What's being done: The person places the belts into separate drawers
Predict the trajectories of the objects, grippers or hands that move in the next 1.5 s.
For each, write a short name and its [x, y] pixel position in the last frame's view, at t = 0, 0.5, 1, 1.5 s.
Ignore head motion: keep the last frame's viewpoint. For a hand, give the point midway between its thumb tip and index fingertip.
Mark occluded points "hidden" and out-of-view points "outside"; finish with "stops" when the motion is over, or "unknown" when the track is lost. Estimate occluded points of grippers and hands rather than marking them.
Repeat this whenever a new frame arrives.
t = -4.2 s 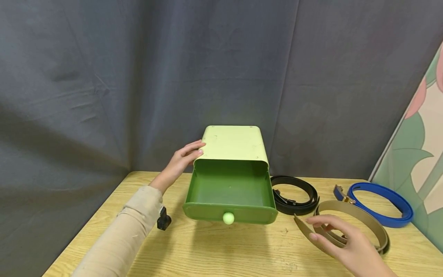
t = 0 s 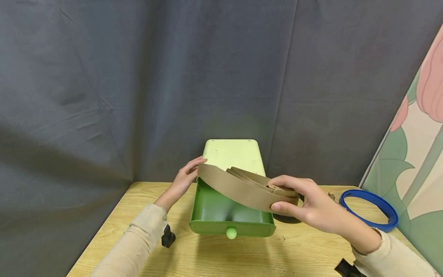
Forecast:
tan woven belt: [249, 190] [231, 196] stops
right hand: [273, 199] [247, 205] [244, 207] [244, 208]

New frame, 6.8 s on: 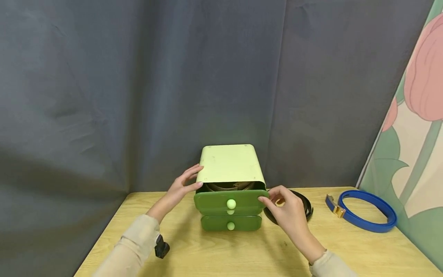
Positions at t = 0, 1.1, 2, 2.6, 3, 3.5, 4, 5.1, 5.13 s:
green top drawer with round knob: [231, 202] [231, 189] stops
green middle drawer with round knob: [231, 213] [231, 213] [232, 205] [232, 206] [231, 210] [232, 219] [233, 231] [233, 238] [233, 238]
right hand: [268, 198] [269, 191] [236, 210] [234, 210] [234, 216] [235, 230] [235, 246] [238, 259] [238, 259]

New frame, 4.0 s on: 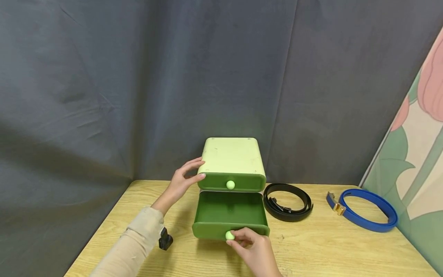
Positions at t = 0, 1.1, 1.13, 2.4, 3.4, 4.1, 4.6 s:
right hand: [232, 238] [234, 250] [234, 251] [281, 228] [283, 206] [282, 207] [282, 212]

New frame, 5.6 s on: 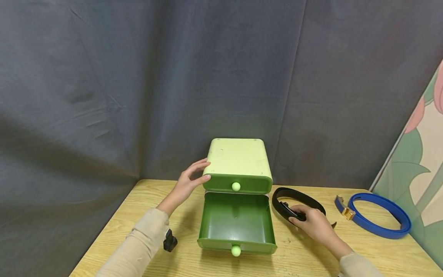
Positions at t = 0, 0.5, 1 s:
right hand: [294, 214] [299, 215] [307, 220]

